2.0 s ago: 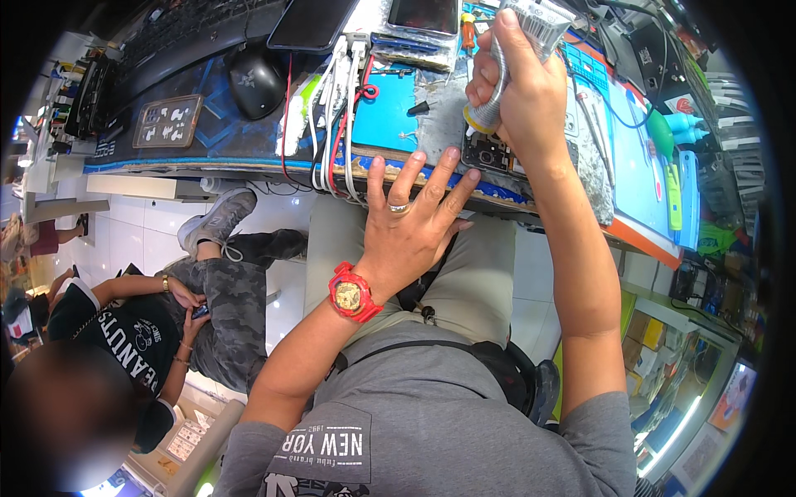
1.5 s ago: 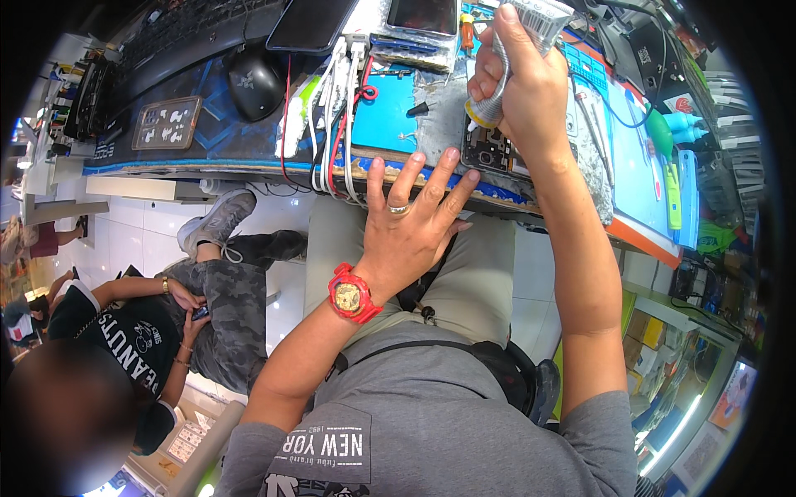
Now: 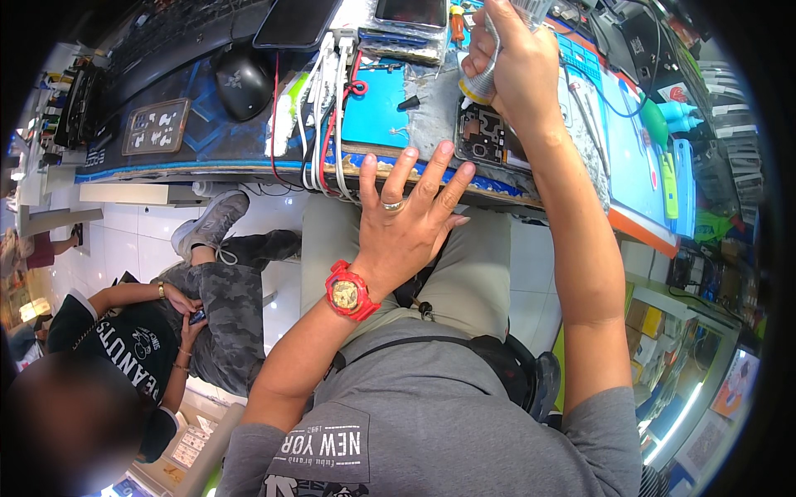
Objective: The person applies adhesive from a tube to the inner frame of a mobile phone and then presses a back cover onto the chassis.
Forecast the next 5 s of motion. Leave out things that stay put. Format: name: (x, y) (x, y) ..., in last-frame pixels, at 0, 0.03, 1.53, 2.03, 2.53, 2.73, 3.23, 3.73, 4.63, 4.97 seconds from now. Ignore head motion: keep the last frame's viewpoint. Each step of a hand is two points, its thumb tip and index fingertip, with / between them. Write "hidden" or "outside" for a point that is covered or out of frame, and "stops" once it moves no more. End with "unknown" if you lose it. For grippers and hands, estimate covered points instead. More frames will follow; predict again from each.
yellow and silver glue tube: (500, 43) (500, 44) (500, 39) (505, 38) (514, 39) (519, 40) (525, 46) (535, 50) (551, 57) (557, 60)
right hand: outside/(471, 26) outside/(470, 26) outside/(467, 0) outside outside/(497, 27) outside/(502, 25) outside/(507, 28) (531, 7)/(508, 29) (549, 12)/(528, 41) (557, 17)/(541, 46)

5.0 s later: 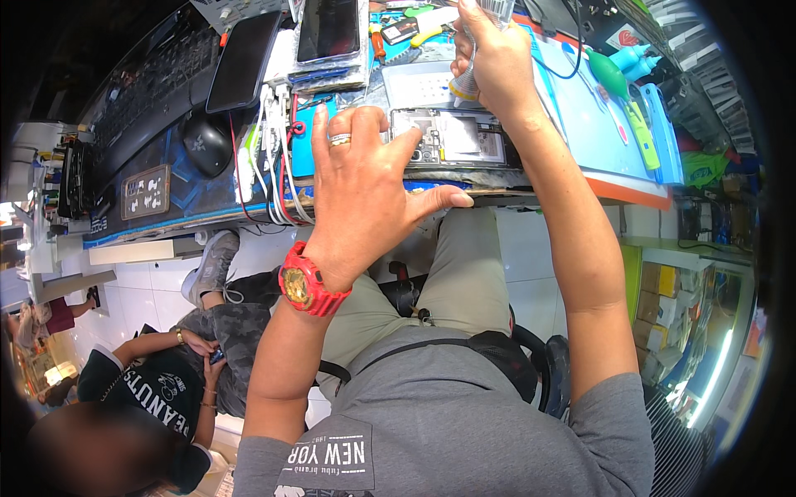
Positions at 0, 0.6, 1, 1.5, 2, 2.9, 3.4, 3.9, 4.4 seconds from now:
yellow and silver glue tube: (478, 45) (496, 47) (508, 49) (523, 51) (537, 56) (547, 62) (550, 68) (552, 76) (557, 86)
right hand: (466, 2)/(458, 37) (482, 7)/(476, 29) (496, 8)/(487, 27) (514, 14)/(508, 27) (527, 18)/(519, 32) (538, 27)/(537, 46) (542, 36)/(532, 52) (544, 45)/(534, 63) (548, 57)/(537, 77)

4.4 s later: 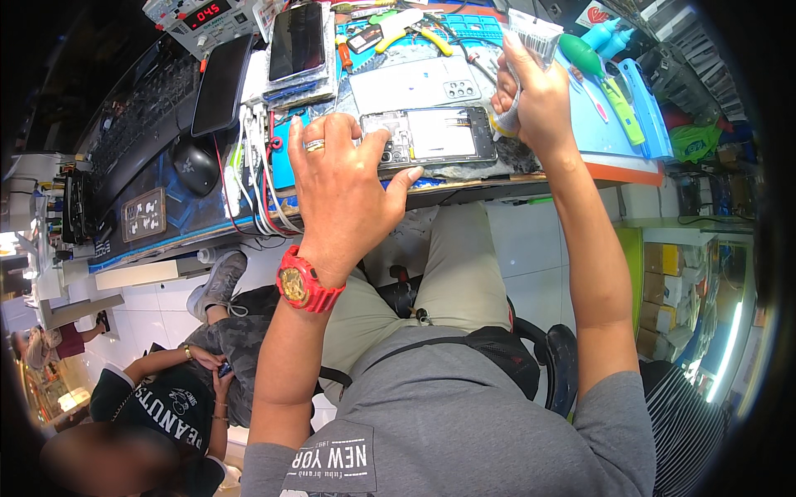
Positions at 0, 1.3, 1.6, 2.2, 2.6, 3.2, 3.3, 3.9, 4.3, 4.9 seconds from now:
yellow and silver glue tube: (521, 71) (508, 85) (504, 83) (490, 85) (480, 84) (462, 80) (462, 80) (446, 81) (437, 80) (423, 78)
left hand: (411, 173)/(384, 137) (411, 174)/(384, 138) (410, 173)/(383, 136) (409, 175)/(384, 136) (404, 175)/(367, 124) (392, 179)/(344, 139) (392, 179)/(345, 142) (393, 178)/(350, 147) stops
right hand: (508, 44)/(501, 65) (491, 51)/(484, 75) (484, 51)/(478, 74) (470, 50)/(464, 74) (460, 47)/(454, 72) (439, 46)/(434, 75) (438, 46)/(434, 74) (418, 49)/(419, 75) (408, 49)/(412, 76) (393, 46)/(398, 73)

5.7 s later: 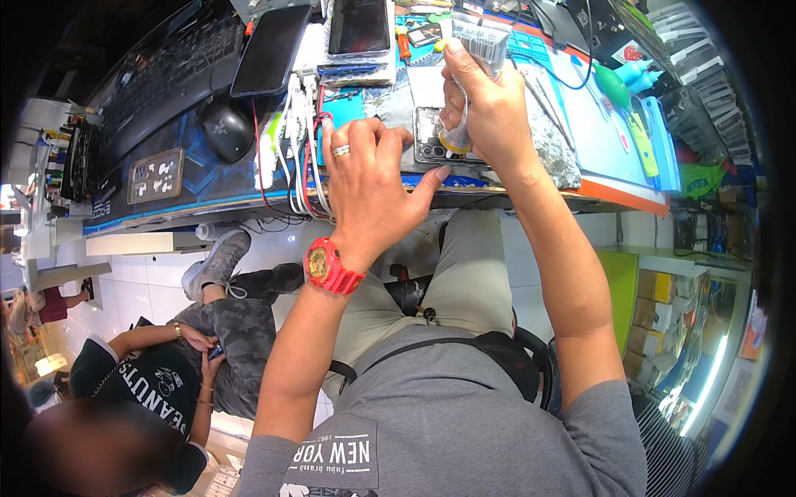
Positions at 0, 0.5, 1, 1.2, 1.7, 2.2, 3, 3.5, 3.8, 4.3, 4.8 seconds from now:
yellow and silver glue tube: (469, 82) (460, 81) (443, 78) (438, 76) (433, 73) (432, 68) (434, 56) (435, 58) (418, 74) (389, 303) (394, 273)
small black nozzle cap: hidden hidden hidden hidden hidden hidden hidden hidden (370, 123) (370, 123) (421, 175)
left hand: (438, 174)/(405, 141) (439, 173)/(406, 141) (440, 174)/(405, 141) (440, 173)/(405, 138) (440, 174)/(404, 141) (441, 173)/(406, 141) (440, 171)/(406, 142) (440, 171)/(404, 139) (358, 195)/(352, 175) (383, 259)/(405, 268) (416, 273)/(405, 268)
right hand: (447, 45)/(444, 72) (434, 44)/(434, 71) (415, 44)/(418, 70) (411, 41)/(413, 74) (411, 38)/(410, 67) (407, 33)/(407, 59) (413, 24)/(408, 48) (411, 26)/(408, 48) (360, 101)/(371, 101) (398, 320)/(384, 312) (372, 127)/(374, 123)

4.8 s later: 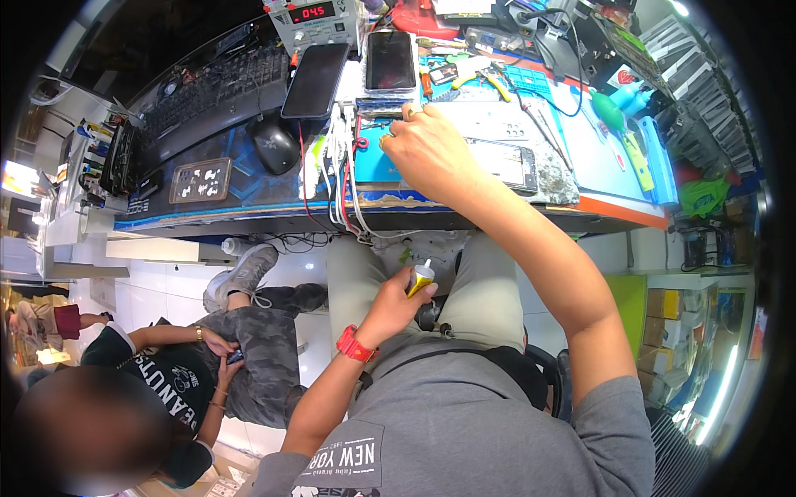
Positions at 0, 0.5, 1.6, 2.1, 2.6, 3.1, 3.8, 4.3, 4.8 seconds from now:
yellow and silver glue tube: (414, 286) (428, 291) (442, 295) (444, 307) (662, 190) (631, 35) hidden hidden hidden
small black nozzle cap: (440, 193) (483, 244) (468, 276) (428, 252) hidden hidden hidden hidden hidden
gray precision screwdriver: (541, 128) (541, 128) (541, 128) (541, 128) (541, 128) (541, 128) (540, 124) (534, 74) (489, 64)
left hand: (434, 286)/(424, 283) (448, 295)/(435, 275) (460, 303)/(447, 277) (437, 271)/(447, 272) (506, 334)/(503, 309) (429, 307)/(427, 286) (415, 268)/(408, 254) (402, 276)/(395, 265) (397, 269)/(390, 257)
right hand: (400, 153)/(401, 150) (489, 237)/(482, 236) (479, 258)/(473, 260) (454, 305)/(462, 273) (647, 219)/(656, 203) (623, 36)/(637, 45) (551, 131)/(554, 126) (526, 81)/(534, 56) (484, 65)/(490, 39)

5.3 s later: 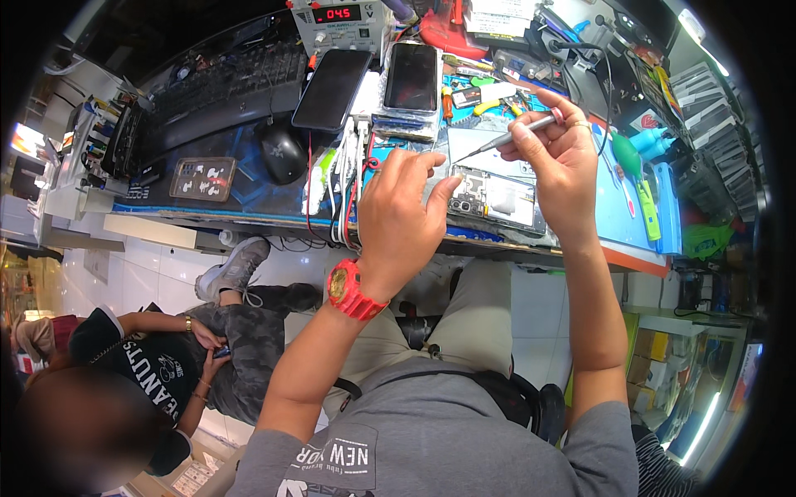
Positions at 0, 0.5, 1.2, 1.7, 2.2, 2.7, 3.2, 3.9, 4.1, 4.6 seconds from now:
gray precision screwdriver: (507, 138) (502, 146) (506, 151) (502, 150) (496, 148) (484, 136) (483, 138) (484, 139) (484, 140) hidden
left hand: (451, 182)/(440, 165) (452, 177)/(442, 172) (454, 179)/(445, 176) (473, 236)/(436, 186) (468, 227)/(444, 191) stops
right hand: (519, 125)/(534, 93) (509, 137)/(524, 104) (502, 149)/(520, 109) (497, 152)/(505, 119) (492, 152)/(496, 115) (475, 137)/(473, 101) (472, 140)/(473, 98) (474, 141)/(473, 102) (473, 142)/(471, 103) (466, 150)/(466, 103)

